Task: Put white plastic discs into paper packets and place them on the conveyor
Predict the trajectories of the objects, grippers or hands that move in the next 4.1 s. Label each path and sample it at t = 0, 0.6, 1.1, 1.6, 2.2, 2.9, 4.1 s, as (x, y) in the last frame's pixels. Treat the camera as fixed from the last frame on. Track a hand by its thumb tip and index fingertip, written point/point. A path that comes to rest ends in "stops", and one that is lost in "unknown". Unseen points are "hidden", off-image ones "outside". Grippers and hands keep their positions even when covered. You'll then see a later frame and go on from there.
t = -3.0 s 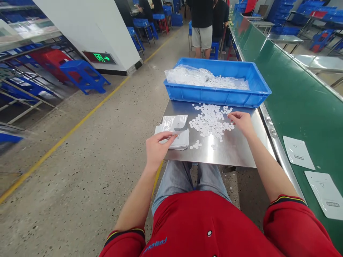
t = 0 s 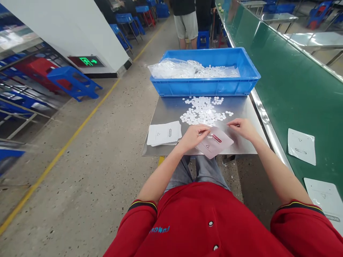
white paper packet: (214, 142) (229, 147) (228, 146) (228, 138) (229, 139) (223, 138) (298, 187)
left hand: (208, 132)/(213, 134) (221, 138)/(224, 141) (220, 137)/(227, 139) (216, 133)/(216, 134) (218, 132)/(217, 133) (218, 130)/(216, 131) (216, 121)/(216, 115)
right hand: (230, 126)/(226, 128) (229, 127)/(225, 128) (231, 129)/(230, 129) (238, 127)/(235, 127) (236, 131)/(230, 131) (230, 131)/(224, 129) (223, 125)/(223, 122)

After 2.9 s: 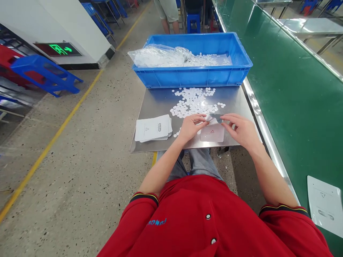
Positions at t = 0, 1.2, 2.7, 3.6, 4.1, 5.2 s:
white paper packet: (212, 130) (285, 175) stops
white paper packet: hidden (155, 127) (159, 125) (221, 101) (257, 136) (257, 136)
white paper packet: hidden hidden hidden (157, 126) (165, 124) (200, 130)
left hand: (210, 122)/(208, 123) (207, 113)/(208, 107) (164, 134)/(166, 132) (178, 137)/(175, 123) (165, 133)/(168, 132) (198, 141)/(197, 133)
right hand: (222, 123)/(216, 121) (214, 117)/(215, 114) (200, 126)/(198, 127) (247, 104)/(241, 104) (230, 129)/(229, 125) (215, 138)/(211, 137)

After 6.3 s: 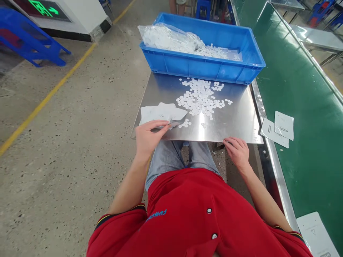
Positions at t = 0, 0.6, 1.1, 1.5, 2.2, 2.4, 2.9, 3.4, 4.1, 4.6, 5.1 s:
white paper packet: (171, 113) (200, 128) (278, 116) (284, 132) stops
white paper packet: hidden (161, 114) (161, 114) (164, 116) (208, 152) (218, 140) (212, 128) (267, 97) (290, 130) stops
white paper packet: hidden hidden hidden hidden (160, 116) (160, 116) (160, 116) (160, 116) (160, 116) (160, 116) (169, 118)
left hand: (170, 126)/(170, 125) (201, 138)/(200, 133) (163, 126)/(167, 121) (161, 127)/(166, 125) (198, 146)/(200, 149) (208, 138)/(212, 141) (202, 132)/(199, 130) (207, 126)/(206, 123) (201, 126)/(200, 115) (158, 128)/(164, 125) (161, 123)/(163, 122)
right hand: (226, 144)/(222, 142) (212, 136)/(206, 135) (269, 122)/(270, 127) (213, 132)/(211, 125) (221, 128)/(219, 131) (213, 128)/(211, 131) (221, 126)/(217, 129) (274, 107)/(272, 107) (204, 125)/(199, 126) (209, 126)/(208, 126) (201, 122)/(201, 124)

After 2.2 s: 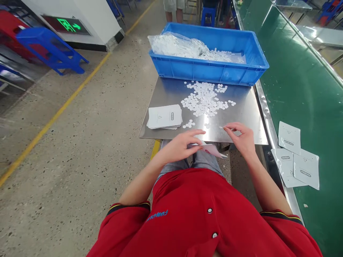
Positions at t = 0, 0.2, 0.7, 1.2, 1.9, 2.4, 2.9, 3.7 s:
white paper packet: (209, 149) (219, 138) (212, 126) (270, 96) (289, 127) stops
white paper packet: (165, 116) (165, 116) (165, 116) (165, 116) (165, 116) (165, 116) (174, 118) (289, 84)
left hand: (201, 145)/(202, 148) (210, 137)/(215, 140) (205, 131)/(202, 130) (210, 125)/(209, 123) (204, 126)/(203, 115) (163, 128)/(169, 125) (166, 123)/(168, 122) (177, 126)/(177, 117)
right hand: (224, 128)/(222, 130) (215, 128)/(214, 131) (223, 126)/(220, 128) (278, 106)/(276, 107) (207, 125)/(202, 126) (212, 126)/(211, 126) (204, 122)/(204, 124) (286, 104)/(281, 102)

